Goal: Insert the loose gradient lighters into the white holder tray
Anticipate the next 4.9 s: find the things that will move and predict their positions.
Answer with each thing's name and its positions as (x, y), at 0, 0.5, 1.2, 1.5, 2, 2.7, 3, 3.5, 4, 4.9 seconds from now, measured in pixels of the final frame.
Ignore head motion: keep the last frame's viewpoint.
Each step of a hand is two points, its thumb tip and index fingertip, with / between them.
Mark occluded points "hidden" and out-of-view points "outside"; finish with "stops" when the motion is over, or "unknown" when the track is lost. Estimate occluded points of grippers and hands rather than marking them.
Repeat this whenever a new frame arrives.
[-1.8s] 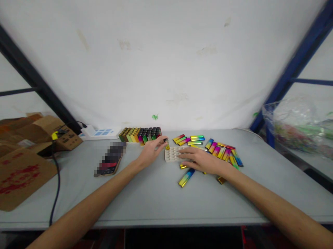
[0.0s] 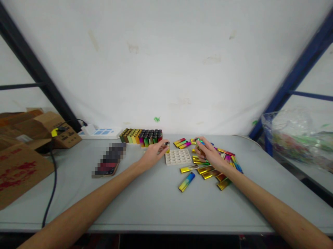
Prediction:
green-gold gradient lighter: (199, 143) (202, 148) (189, 152) (185, 156) (170, 149) stops
blue-gold gradient lighter: (195, 140) (195, 140) (195, 140) (195, 140) (195, 140) (195, 140) (195, 140) (199, 144) (200, 143) (200, 149)
left hand: (169, 148)/(170, 144) (169, 149)/(169, 144) (171, 150)/(172, 141) (181, 160)/(180, 153) (168, 148)/(167, 144) (167, 149)/(169, 143) (167, 149)/(170, 144) (168, 152)/(171, 143) (165, 147)/(168, 140) (165, 151)/(171, 147)
right hand: (197, 142)/(195, 145) (195, 145)/(202, 154) (187, 155)/(184, 150) (184, 161)/(186, 155) (185, 160)/(182, 159) (197, 148)/(195, 145) (199, 148)/(195, 144) (201, 149)/(199, 148) (197, 144)/(197, 142) (195, 143)/(198, 155)

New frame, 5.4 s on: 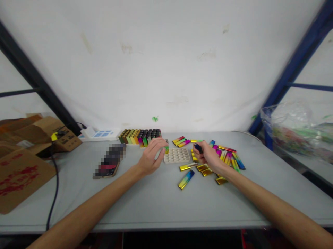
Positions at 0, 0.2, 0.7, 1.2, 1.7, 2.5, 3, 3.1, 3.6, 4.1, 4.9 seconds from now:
blue-gold gradient lighter: (198, 148) (195, 147) (181, 154) (172, 145) (166, 150) stops
green-gold gradient lighter: (197, 141) (197, 141) (197, 141) (197, 141) hidden hidden (199, 147) (198, 148) (198, 140) (197, 143) (195, 142)
left hand: (164, 150)/(169, 147) (165, 150)/(170, 148) (172, 157)/(177, 149) (168, 147)/(169, 144) (168, 151)/(169, 147) (167, 149)/(169, 145) (169, 151)/(170, 143) (168, 151)/(169, 143) (166, 150)/(169, 141) (162, 146)/(165, 138) (162, 146)/(165, 140)
right hand: (195, 142)/(198, 152) (192, 142)/(191, 150) (184, 157)/(183, 153) (188, 147)/(186, 146) (194, 143)/(193, 145) (195, 146)/(190, 141) (197, 147)/(195, 143) (196, 149)/(196, 146) (197, 139)/(196, 137) (190, 145)/(192, 147) unknown

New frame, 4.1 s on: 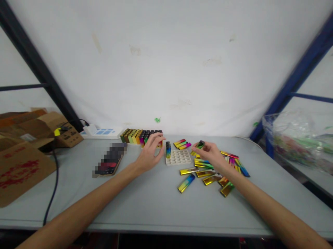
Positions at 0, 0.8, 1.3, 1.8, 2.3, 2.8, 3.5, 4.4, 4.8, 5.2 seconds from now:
green-gold gradient lighter: (199, 146) (197, 145) (196, 145) (183, 160) (168, 154) stops
magenta-gold gradient lighter: (185, 146) (185, 146) (185, 146) (185, 146) (185, 146) (185, 146) (185, 146) (194, 149) (197, 148) (200, 145)
left hand: (163, 147)/(167, 140) (164, 147)/(167, 142) (165, 148)/(168, 146) (178, 162)/(179, 156) (170, 152)/(170, 148) (172, 155)/(173, 150) (171, 155)/(172, 152) (169, 153)/(174, 150) stops

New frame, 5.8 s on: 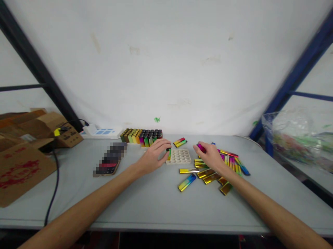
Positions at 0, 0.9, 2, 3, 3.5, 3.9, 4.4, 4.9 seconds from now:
magenta-gold gradient lighter: (201, 148) (182, 158) (168, 155) stops
red-gold gradient lighter: (179, 141) (179, 141) (179, 141) (182, 142) (195, 147) (196, 147) (195, 146) (198, 145)
green-gold gradient lighter: (181, 143) (181, 143) (181, 143) (182, 145) (193, 151) (190, 150) stops
left hand: (169, 152)/(173, 149) (176, 160)/(179, 155) (170, 156)/(172, 151) (168, 154)/(172, 150) (167, 154)/(172, 150) (168, 154)/(172, 150) (167, 154)/(171, 148) (170, 157)/(174, 144)
right hand: (194, 147)/(200, 153) (184, 160)/(184, 156) (193, 150)/(190, 149) (186, 147)/(183, 144) (197, 148)/(196, 148) (197, 148)/(198, 148) (195, 144)/(195, 146) (196, 143)/(192, 144)

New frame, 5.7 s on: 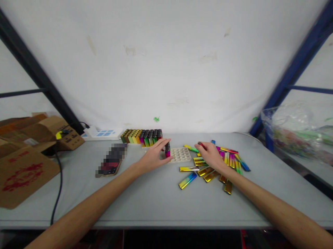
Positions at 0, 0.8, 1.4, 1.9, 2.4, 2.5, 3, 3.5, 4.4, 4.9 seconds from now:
red-gold gradient lighter: (201, 145) (193, 145) (183, 157) (168, 144) (171, 145) stops
green-gold gradient lighter: (191, 148) (191, 148) (191, 148) (191, 148) (191, 148) (191, 148) (191, 148) (193, 149) (198, 140) (201, 145)
left hand: (172, 157)/(172, 140) (171, 156)/(171, 140) (177, 159)/(179, 153) (172, 144)/(173, 141) (174, 143)/(172, 142) (175, 143)/(172, 142) (175, 142)/(172, 145) (169, 145)/(171, 140) (172, 162)/(172, 141) (172, 162)/(172, 141)
right hand: (195, 144)/(202, 152) (191, 147)/(189, 146) (182, 161)/(189, 159) (188, 153)/(186, 145) (191, 151)/(187, 144) (193, 149)/(189, 143) (197, 146)/(196, 145) (195, 150)/(197, 150) (196, 141)/(196, 142) (194, 143)/(201, 153)

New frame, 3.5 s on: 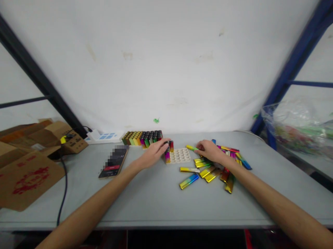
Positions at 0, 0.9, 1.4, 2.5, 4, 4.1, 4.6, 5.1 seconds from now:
green-gold gradient lighter: (193, 149) (196, 139) (198, 144) (183, 154) (172, 148) stops
silver-gold gradient lighter: (189, 169) (189, 169) (189, 169) (189, 169) (189, 169) (189, 169) (188, 170) (190, 159)
left hand: (168, 146)/(171, 141) (172, 162)/(172, 141) (172, 162)/(171, 141) (177, 157)/(177, 151) (174, 146)/(175, 143) (174, 144)/(175, 140) (165, 146)/(170, 142) (169, 151)/(172, 144)
right hand: (195, 150)/(197, 149) (195, 140)/(195, 141) (193, 143)/(201, 152) (184, 157)/(184, 152) (193, 148)/(190, 146) (194, 146)/(191, 145) (190, 174)/(188, 167) (189, 165)/(190, 160)

